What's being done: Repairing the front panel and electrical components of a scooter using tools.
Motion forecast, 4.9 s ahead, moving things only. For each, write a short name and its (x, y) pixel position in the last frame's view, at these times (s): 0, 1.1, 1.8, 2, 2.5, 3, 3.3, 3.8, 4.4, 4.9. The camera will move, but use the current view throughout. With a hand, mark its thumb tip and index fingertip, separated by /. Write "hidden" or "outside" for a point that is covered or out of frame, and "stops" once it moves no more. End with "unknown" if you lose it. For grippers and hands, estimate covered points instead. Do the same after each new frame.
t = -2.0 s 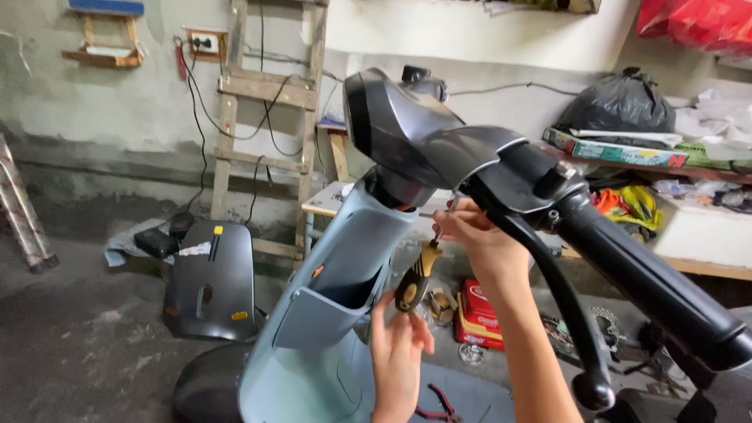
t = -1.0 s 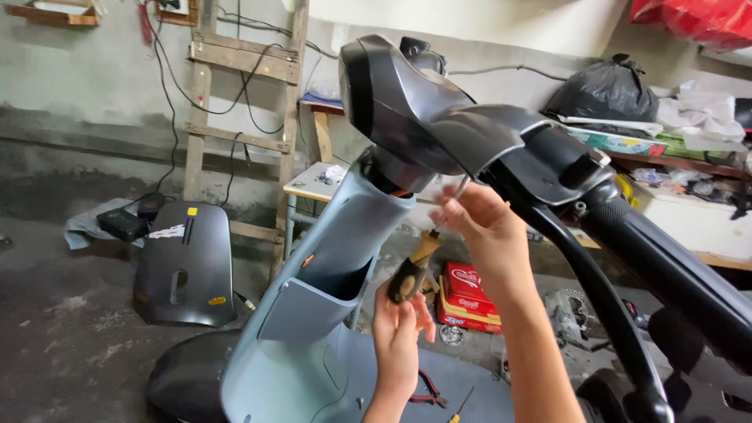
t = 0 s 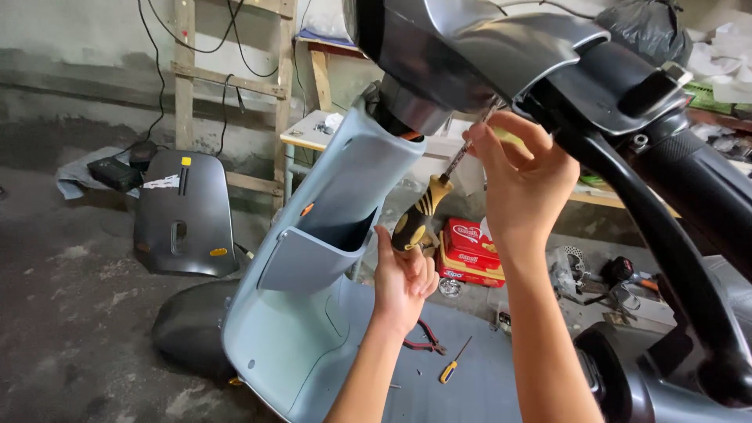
large yellow and black screwdriver: (435, 193) (429, 189) (440, 193) (437, 189) (438, 190) (437, 192) (444, 193) (440, 195) (428, 248) (404, 328)
left hand: (377, 227)/(407, 274) (380, 231)/(415, 229) (399, 249)/(402, 216) (401, 247)/(408, 219) (402, 248)/(397, 221) (378, 231)/(424, 260) (412, 249)/(411, 221) (399, 244)/(421, 239) (393, 290)/(416, 294) (368, 371)/(388, 374)
right hand: (483, 127)/(509, 118) (485, 109)/(496, 105) (479, 119)/(490, 122) (480, 118)/(504, 108) (464, 130)/(474, 126) (469, 134)/(465, 123) (460, 132)/(473, 127) (451, 135)/(475, 133) (439, 193)/(463, 162) (470, 238)/(459, 232)

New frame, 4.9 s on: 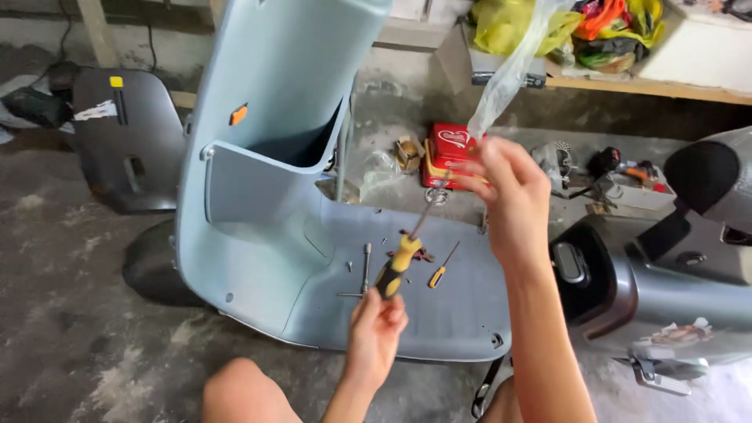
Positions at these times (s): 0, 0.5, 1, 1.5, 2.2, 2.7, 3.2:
large yellow and black screwdriver: (407, 249) (347, 316) (342, 319) (346, 327) (315, 348) (322, 354) (319, 358)
left hand: (369, 290)/(389, 293) (318, 357)/(338, 352) (318, 362)/(337, 357) (318, 363)/(340, 356) (273, 392)/(297, 358) (279, 395)/(305, 364) (276, 408)/(302, 374)
right hand: (491, 148)/(478, 143) (442, 297)/(445, 296) (461, 311)/(464, 305) (471, 315)/(479, 305) (400, 285)/(404, 280) (385, 282)/(383, 279) (418, 256)/(417, 255)

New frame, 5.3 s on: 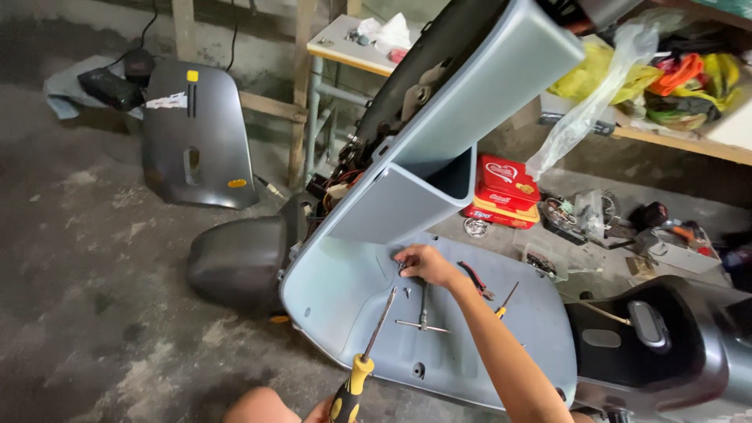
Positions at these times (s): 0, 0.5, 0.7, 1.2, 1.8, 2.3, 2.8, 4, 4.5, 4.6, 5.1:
large yellow and black screwdriver: hidden hidden hidden (466, 164) (463, 135) (447, 124) (448, 127) (439, 138) (454, 126) (455, 124) (465, 120)
right hand: (402, 275)/(396, 259) (396, 286)/(395, 273) (416, 260)/(416, 255) (521, 106)/(515, 72) (517, 73)/(518, 55) (506, 73)/(508, 66) (500, 69)/(500, 47) (490, 77)/(487, 54) (506, 75)/(505, 49) (509, 72)/(507, 50) (506, 64)/(498, 40)

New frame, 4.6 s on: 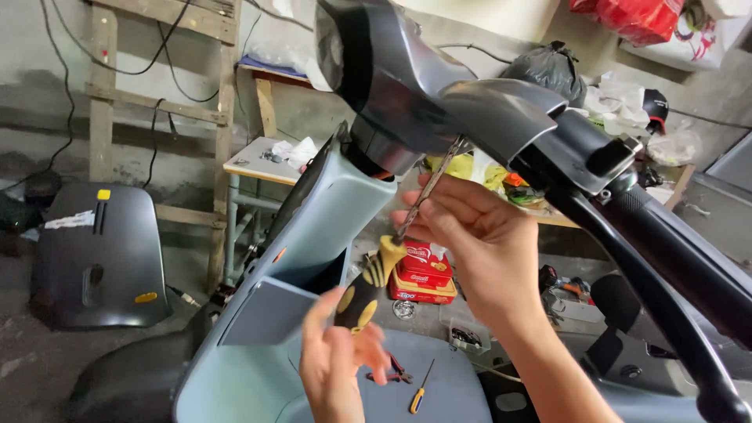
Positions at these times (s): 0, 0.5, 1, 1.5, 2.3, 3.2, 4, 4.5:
left hand: (327, 331)/(353, 302) (333, 308)/(381, 335) (318, 318)/(362, 321) (347, 334)/(345, 307) (313, 321)/(366, 333) (350, 329)/(360, 306) (343, 321)/(368, 305) (362, 320)/(376, 301)
right hand: (429, 207)/(420, 183) (425, 202)/(410, 177) (420, 199)/(409, 177) (423, 206)/(413, 183) (430, 211)/(420, 182) (423, 200)/(426, 183) (427, 191)/(420, 168) (421, 198)/(426, 180)

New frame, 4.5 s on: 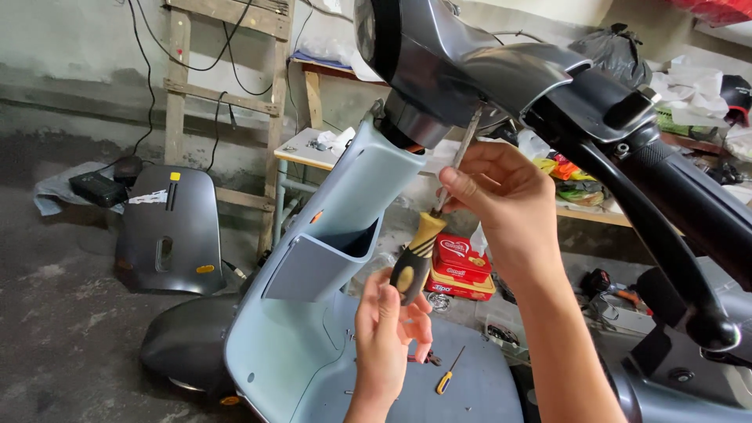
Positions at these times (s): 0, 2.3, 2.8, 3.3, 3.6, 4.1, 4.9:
large yellow and black screwdriver: (428, 231) hidden hidden outside outside (176, 44) (319, 99)
right hand: (449, 173)/(456, 157) (477, 354)/(480, 364) unknown

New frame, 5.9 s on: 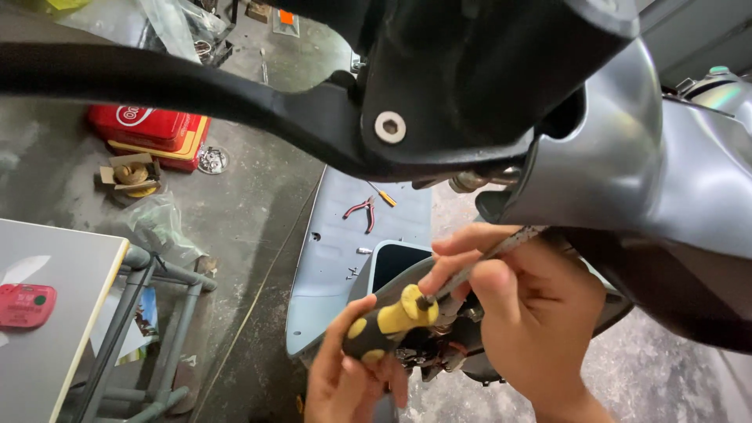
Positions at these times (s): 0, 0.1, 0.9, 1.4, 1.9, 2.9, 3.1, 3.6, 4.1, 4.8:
large yellow and black screwdriver: (414, 308) (418, 316) (416, 330) (487, 355) (507, 353) (466, 366) (462, 356) (453, 352) (468, 350) (469, 346)
scooter handlebar with grey headlight cover: (699, 194) (699, 194) (699, 194) (699, 194) outside outside stops
left hand: (356, 357)/(371, 304) (360, 365)/(378, 312) (357, 388)/(370, 337) (320, 390)/(362, 409) unknown
right hand: (480, 252)/(453, 248) (483, 257)/(453, 250) (458, 303)/(455, 285) (489, 304)/(466, 303) (506, 296)/(487, 291) (511, 330)/(489, 326) (513, 330)/(491, 330) (524, 330)/(514, 322) (536, 344)/(511, 329) (533, 322)/(507, 312)

